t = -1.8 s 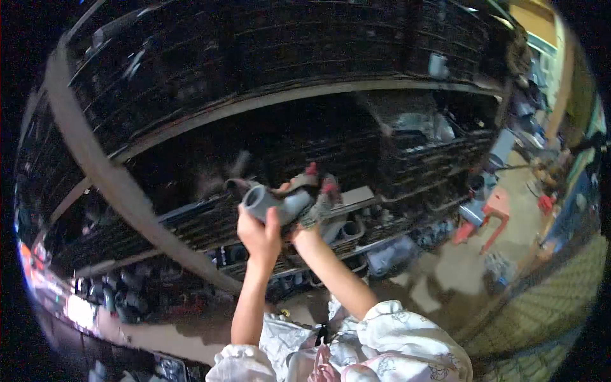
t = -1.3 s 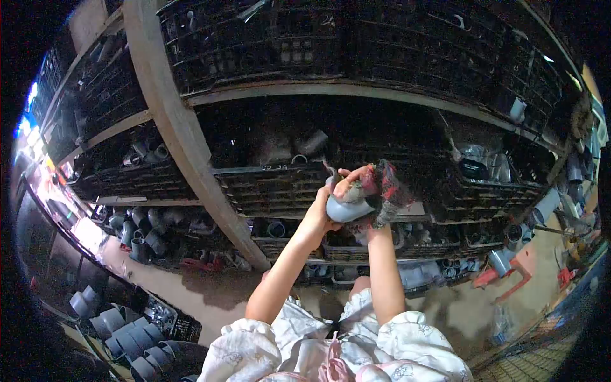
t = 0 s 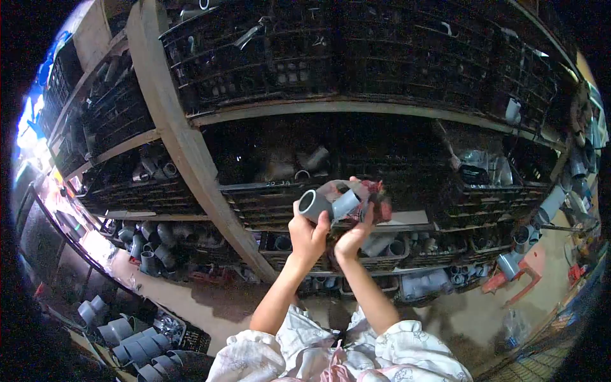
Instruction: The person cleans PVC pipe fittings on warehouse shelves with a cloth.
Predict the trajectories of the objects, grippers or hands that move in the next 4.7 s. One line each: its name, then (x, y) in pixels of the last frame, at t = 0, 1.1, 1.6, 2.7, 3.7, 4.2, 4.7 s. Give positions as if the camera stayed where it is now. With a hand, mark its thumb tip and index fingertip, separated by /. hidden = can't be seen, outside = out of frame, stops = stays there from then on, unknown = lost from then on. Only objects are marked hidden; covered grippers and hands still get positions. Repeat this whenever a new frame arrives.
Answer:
red and green patterned cloth: (368, 202) (333, 196) (349, 216) (378, 155) (304, 162) stops
gray PVC elbow fitting: (327, 207) (319, 216) hidden (356, 136) (286, 171) stops
left hand: (326, 211)/(313, 202) (330, 229)/(316, 210) (321, 243)/(313, 215) (269, 184)/(260, 176) (256, 193)/(252, 188) (259, 193)/(254, 188) (257, 162)/(251, 161)
right hand: (370, 203)/(358, 182) (328, 194)/(320, 194) (291, 237)/(289, 218) (369, 152)/(380, 137) (303, 172)/(311, 159) stops

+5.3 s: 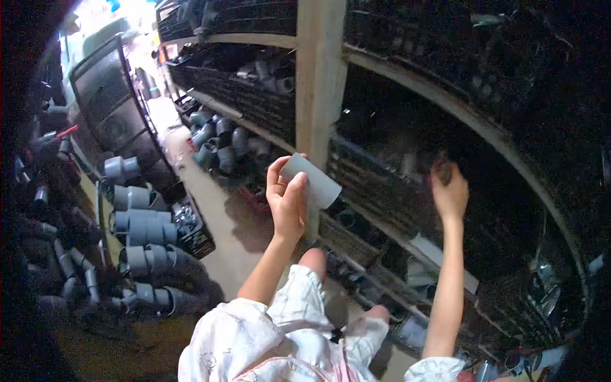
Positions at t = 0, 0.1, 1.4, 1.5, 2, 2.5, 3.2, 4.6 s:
red and green patterned cloth: (442, 170) (455, 176) (425, 233) (414, 237) (416, 239) (387, 270) (449, 256) (439, 262)
gray straight PVC coupling: (311, 181) (303, 194) (402, 255) (399, 226) (396, 236) (393, 230) (390, 243) (415, 258)
left hand: (303, 176)/(293, 156) (288, 186)/(292, 171) (406, 256)/(407, 238) (400, 228)/(395, 209) (399, 234)/(397, 213) (392, 230)/(392, 207) (395, 218)/(403, 212) (398, 285)/(418, 211)
right hand: (434, 169)/(444, 167) (447, 171)/(454, 169) (447, 231)/(436, 204) (419, 241)/(421, 213) (412, 255)/(424, 224) (372, 272)/(400, 245) (467, 255)/(461, 237) (442, 265)/(433, 240)

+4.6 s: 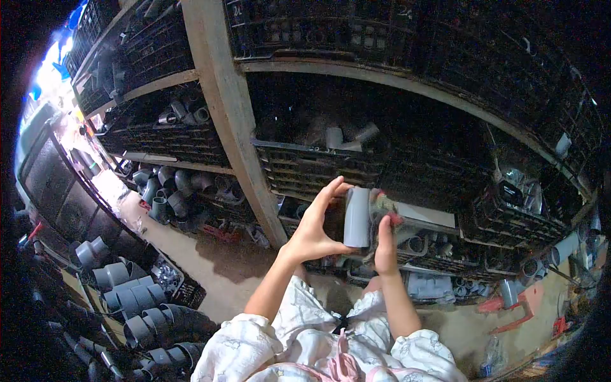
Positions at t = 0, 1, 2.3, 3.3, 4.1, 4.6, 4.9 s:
red and green patterned cloth: (384, 212) (373, 226) (386, 217) (360, 247) (379, 211) (385, 221) (373, 233)
gray straight PVC coupling: (357, 218) (350, 236) (369, 207) (351, 204) (355, 215) (362, 221) (356, 215)
left hand: (354, 248)/(340, 176) (346, 252)/(358, 202) (364, 234)/(362, 170) (354, 233)/(337, 171) (351, 241)/(355, 180) (355, 242)/(368, 195) (349, 236)/(362, 193)
right hand: (386, 214)/(370, 196) (362, 224)/(365, 207) (382, 206)/(371, 199) (354, 239)/(355, 232) (371, 202)/(371, 201) (376, 210)/(374, 205) (359, 233)/(364, 224)

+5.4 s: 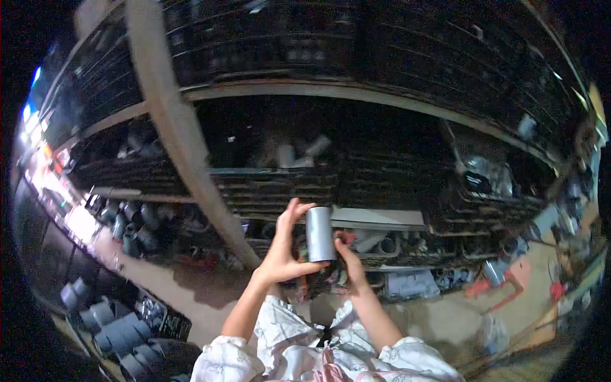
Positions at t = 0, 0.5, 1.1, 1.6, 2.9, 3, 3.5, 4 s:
red and green patterned cloth: (340, 258) (345, 233) (326, 255) (343, 242) (335, 267) (337, 269) (336, 274) (363, 267)
gray straight PVC coupling: (320, 234) (317, 245) (306, 232) (325, 241) (320, 243) (323, 245) (320, 245) (311, 221)
left hand: (323, 266)/(295, 197) (324, 270)/(308, 211) (313, 254)/(312, 210) (330, 272)/(311, 207) (329, 274)/(302, 215) (330, 276)/(303, 214) (329, 273)/(296, 216) (321, 256)/(282, 189)
right hand: (336, 241)/(328, 236) (337, 248)/(340, 223) (317, 258)/(325, 226) (347, 227)/(337, 217) (345, 249)/(322, 243) (349, 247)/(328, 242) (342, 258)/(319, 253) (388, 255)/(366, 248)

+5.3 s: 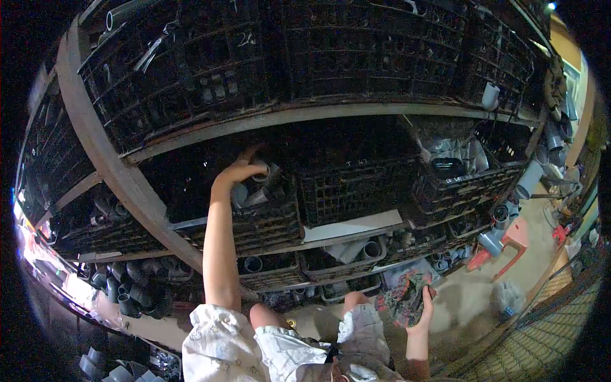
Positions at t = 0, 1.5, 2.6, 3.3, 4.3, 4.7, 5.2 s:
red and green patterned cloth: (405, 298) (430, 293) (399, 296) (341, 286) (348, 256) (340, 257) (323, 259)
gray straight PVC coupling: (260, 169) (245, 180) stops
gray PVC elbow fitting: hidden hidden (195, 202) (320, 258) (331, 220) (339, 222) (341, 238)
left hand: (267, 171)/(259, 144) (213, 221)/(208, 221) (196, 210)/(177, 200) (330, 270)/(315, 243) (336, 232)/(327, 204) (344, 234)/(332, 205) (317, 232)/(326, 217)
right hand: (428, 287)/(418, 278) (449, 284)/(441, 277) (417, 295)/(410, 289) (355, 258)/(335, 245) (355, 230)/(346, 212) (360, 234)/(355, 220) (325, 268)/(351, 228)

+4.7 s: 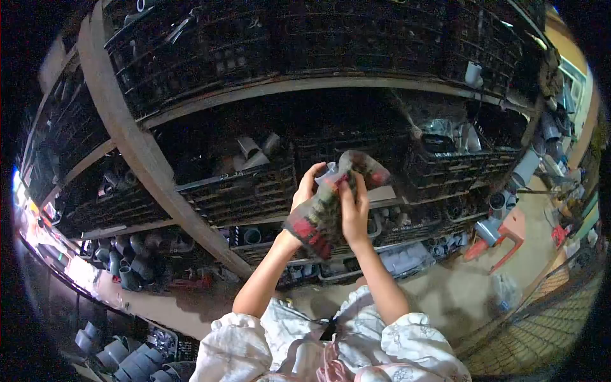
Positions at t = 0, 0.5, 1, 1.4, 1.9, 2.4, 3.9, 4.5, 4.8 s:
red and green patterned cloth: (327, 205) (312, 210) (354, 212) (313, 217) (328, 229) (348, 223) (356, 214) (350, 198) (359, 199)
gray PVC elbow fitting: (327, 175) (329, 190) (330, 205) (318, 196) (324, 209) (320, 221) (330, 210) (333, 222) (341, 226)
left hand: (331, 187)/(322, 162) (307, 183)/(316, 173) (336, 243)/(314, 175) (312, 237)/(313, 190) (312, 244)/(327, 203) (319, 255)/(322, 196) (321, 216)/(316, 208) (331, 233)/(313, 223) (327, 225)/(331, 236)
right hand: (344, 183)/(342, 173) (313, 217)/(339, 183) (326, 221)/(331, 195) (315, 229)/(321, 188) (319, 229)/(324, 193) (331, 234)/(331, 202) (341, 218)/(342, 209) (363, 185)/(339, 184) (360, 198)/(334, 199)

